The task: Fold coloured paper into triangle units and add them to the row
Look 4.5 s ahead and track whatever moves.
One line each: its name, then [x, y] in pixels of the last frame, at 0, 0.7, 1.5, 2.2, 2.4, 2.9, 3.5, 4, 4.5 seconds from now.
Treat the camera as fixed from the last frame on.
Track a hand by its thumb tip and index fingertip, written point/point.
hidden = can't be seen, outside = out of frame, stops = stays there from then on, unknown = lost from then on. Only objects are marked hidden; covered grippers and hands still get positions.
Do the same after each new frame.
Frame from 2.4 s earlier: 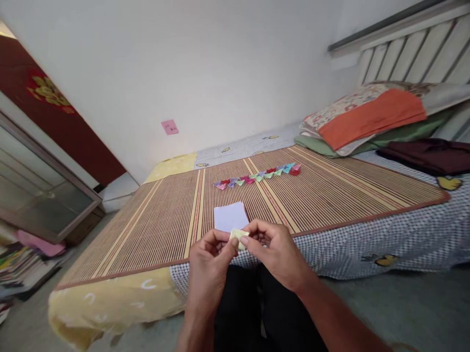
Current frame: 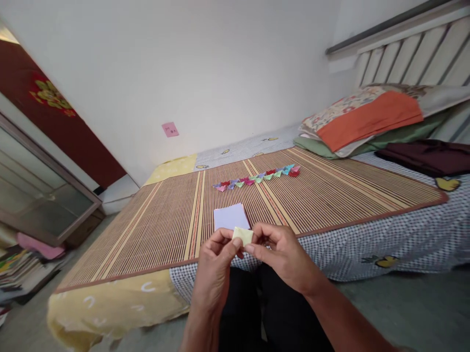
pale yellow folded paper: [243, 237] [246, 235] [241, 237] [237, 236] [237, 235] [233, 235] [236, 236] [236, 233] [244, 235]
left hand: [243, 237]/[242, 242] [241, 232]/[249, 238] [241, 235]/[241, 239] [243, 240]/[241, 233] [241, 238]/[241, 233] [238, 234]/[237, 235] [240, 236]/[239, 236] [239, 234]/[235, 235] [243, 233]/[249, 243]
right hand: [245, 245]/[255, 252] [260, 239]/[247, 241] [252, 243]/[240, 241] [247, 233]/[246, 241] [246, 233]/[245, 243] [245, 236]/[242, 240] [244, 234]/[245, 241] [245, 228]/[248, 239] [249, 229]/[257, 240]

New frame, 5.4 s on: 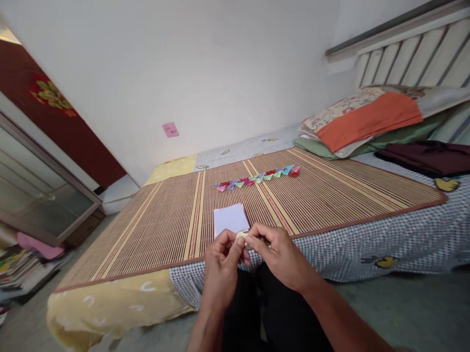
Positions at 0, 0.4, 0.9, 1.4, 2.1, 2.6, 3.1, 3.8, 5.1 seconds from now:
pale yellow folded paper: [242, 237] [242, 237] [247, 242] [246, 247] [251, 248] [250, 247] [243, 244] [250, 241] [252, 244]
left hand: [244, 235]/[246, 250] [243, 234]/[245, 245] [242, 241]/[240, 245] [249, 242]/[247, 250] [251, 244]/[255, 260] [248, 242]/[251, 250] [245, 241]/[247, 246] [243, 245]/[252, 248] [251, 239]/[250, 243]
right hand: [246, 236]/[252, 252] [246, 234]/[252, 249] [253, 238]/[252, 249] [254, 243]/[254, 250] [259, 235]/[258, 246] [263, 233]/[263, 243] [258, 237]/[251, 243] [264, 242]/[258, 243] [255, 237]/[252, 243]

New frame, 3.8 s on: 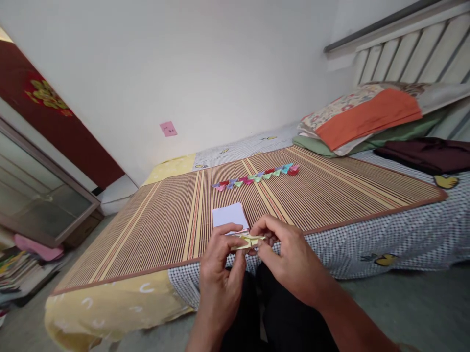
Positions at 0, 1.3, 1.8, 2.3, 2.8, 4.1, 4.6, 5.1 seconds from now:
left hand: [242, 246]/[250, 249] [250, 239]/[249, 244] [247, 241]/[247, 242] [250, 242]/[251, 243] [246, 238]/[246, 247] [239, 239]/[249, 251] [251, 245]/[260, 247] [248, 240]/[254, 248]
right hand: [262, 242]/[257, 244] [254, 237]/[250, 244] [253, 240]/[252, 248] [256, 241]/[256, 249] [258, 242]/[256, 250] [260, 243]/[259, 251] [260, 241]/[259, 248] [257, 236]/[254, 247]

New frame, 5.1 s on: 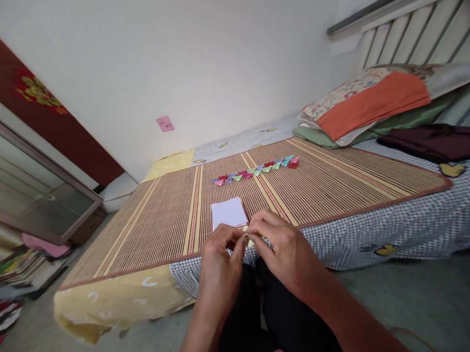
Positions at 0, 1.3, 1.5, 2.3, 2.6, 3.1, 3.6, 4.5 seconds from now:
pale yellow folded paper: [249, 238] [244, 229] [245, 225] [249, 226] [247, 230] [246, 231] [242, 232] [247, 235]
left hand: [245, 235]/[251, 242] [240, 231]/[247, 238] [242, 228]/[250, 233] [247, 231]/[256, 233] [247, 228]/[251, 228] [243, 224]/[247, 223] [238, 234]/[242, 233] [228, 216]/[253, 218]
right hand: [254, 230]/[251, 242] [253, 232]/[252, 236] [254, 227]/[253, 232] [258, 227]/[253, 231] [255, 223]/[253, 232] [252, 225]/[252, 235] [248, 231]/[248, 242] [251, 231]/[249, 236]

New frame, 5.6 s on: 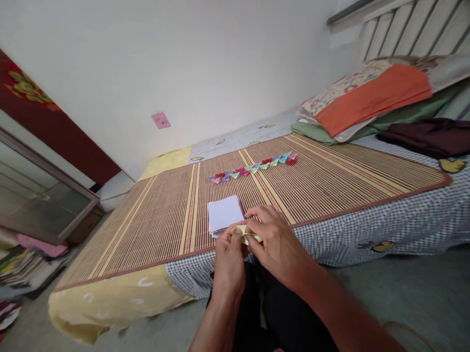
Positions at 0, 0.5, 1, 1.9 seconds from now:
pale yellow folded paper: [246, 234] [247, 232] [248, 229] [246, 218]
left hand: [247, 225]/[252, 222] [254, 227]/[256, 220] [249, 226]/[248, 219] [247, 212]/[246, 212]
right hand: [250, 231]/[243, 233] [251, 230]/[245, 232] [265, 225]/[261, 228] [261, 222]/[253, 223]

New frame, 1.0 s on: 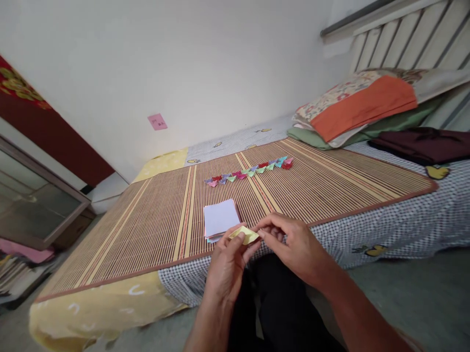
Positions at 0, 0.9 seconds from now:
pale yellow folded paper: [245, 235] [243, 223]
left hand: [246, 231]/[245, 224] [244, 217]/[243, 216]
right hand: [262, 231]/[258, 234] [258, 227]/[250, 228]

